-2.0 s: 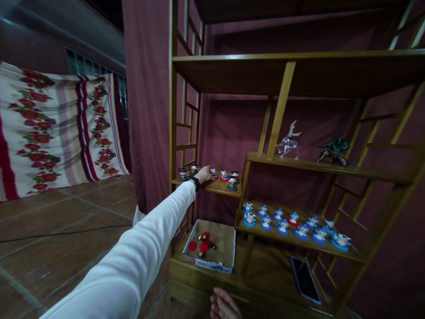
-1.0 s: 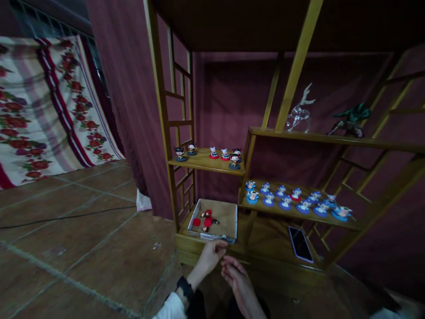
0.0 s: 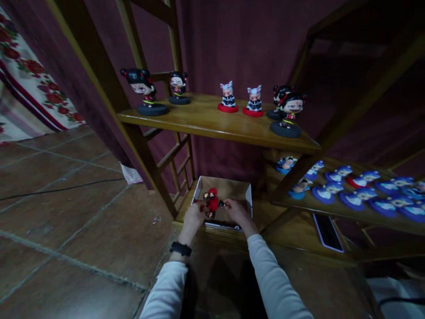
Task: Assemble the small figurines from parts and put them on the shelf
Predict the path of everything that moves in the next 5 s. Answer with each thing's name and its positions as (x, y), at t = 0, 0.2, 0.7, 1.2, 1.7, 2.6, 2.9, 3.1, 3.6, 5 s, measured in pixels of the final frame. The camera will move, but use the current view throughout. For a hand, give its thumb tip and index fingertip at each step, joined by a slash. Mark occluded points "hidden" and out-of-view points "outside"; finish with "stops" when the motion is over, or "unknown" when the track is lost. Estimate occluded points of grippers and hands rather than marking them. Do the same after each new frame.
round red figurine base: (213, 205) (213, 205) (212, 203) (202, 201) (201, 201) (223, 212) (223, 212) (222, 212) (221, 214) (226, 224)
small black-haired figurine in red: (221, 204) (221, 204) (221, 204) (221, 204) (224, 202) (230, 206) (229, 206) (229, 206) (226, 207) (227, 215)
left hand: (206, 210)/(207, 207) (203, 206)/(205, 203) (206, 203)/(206, 203) (201, 203)/(197, 200) (200, 202)/(197, 199) (223, 209)/(220, 208) (222, 207)/(221, 207) (222, 207)/(221, 208) (221, 207)/(220, 208) (227, 219)/(225, 217)
right hand: (227, 208)/(222, 205) (217, 206)/(213, 200) (216, 207)/(215, 205) (232, 202)/(229, 199) (224, 203)/(222, 199) (230, 208)/(232, 201) (230, 208)/(232, 200) (229, 207)/(231, 200) (227, 209)/(227, 200) (231, 223)/(227, 216)

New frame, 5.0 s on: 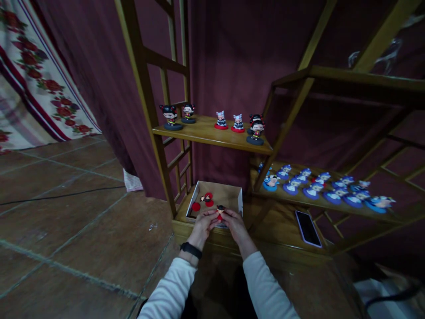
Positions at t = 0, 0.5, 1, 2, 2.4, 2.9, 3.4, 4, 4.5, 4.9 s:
round red figurine base: (220, 217) (222, 242) (226, 265) (223, 268) (223, 268) (227, 267) (227, 263) (227, 268) (224, 266) (225, 264)
small black-haired figurine in red: (220, 210) (222, 234) (226, 254) (224, 256) (224, 255) (227, 256) (226, 251) (227, 256) stops
left hand: (221, 213)/(219, 213) (221, 238)/(218, 236) (227, 258)/(224, 255) (224, 257)/(218, 255) (225, 259)/(219, 255) (227, 262)/(224, 258) (226, 257)/(224, 255) (226, 255)/(224, 255) (224, 259)/(222, 255) (224, 260)/(224, 257)
right hand: (223, 214)/(220, 211) (228, 241)/(225, 232) (229, 263)/(227, 254) (228, 266)/(224, 259) (227, 266)/(225, 258) (229, 265)/(226, 257) (233, 253)/(228, 251) (232, 257)/(227, 252) (228, 267)/(226, 252) (229, 260)/(227, 252)

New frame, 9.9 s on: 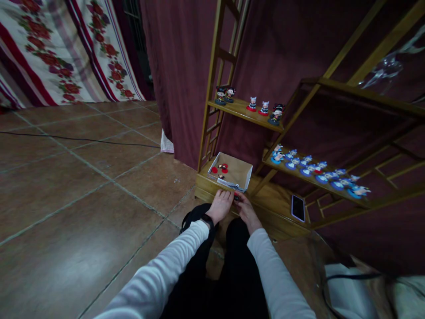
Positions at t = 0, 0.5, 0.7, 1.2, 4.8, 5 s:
small black-haired figurine in red: (236, 198) (235, 197) (234, 195) stops
right hand: (234, 202)/(237, 193) (235, 202)/(237, 194) (236, 199)/(236, 193) (235, 197)/(234, 194) (271, 206)/(272, 197) (248, 201)/(248, 195)

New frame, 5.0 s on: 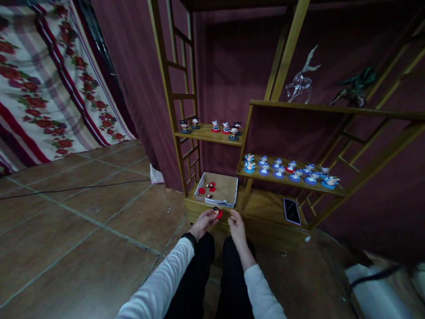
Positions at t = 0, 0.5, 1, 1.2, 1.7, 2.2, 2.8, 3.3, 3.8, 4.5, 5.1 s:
small black-haired figurine in red: (216, 211) (220, 212) (220, 213) (221, 213) (219, 214) (219, 215) (221, 216) (223, 216) (224, 217) (219, 213) (219, 211)
right hand: (230, 217)/(230, 210) (220, 215)/(220, 211) (218, 215)/(219, 215) (219, 215)/(220, 214) (217, 217)/(220, 216) (217, 219)/(219, 218) (221, 220)/(223, 214) (222, 220)/(224, 212) (222, 221)/(224, 212) (220, 215)/(220, 213) (220, 215)/(221, 213)

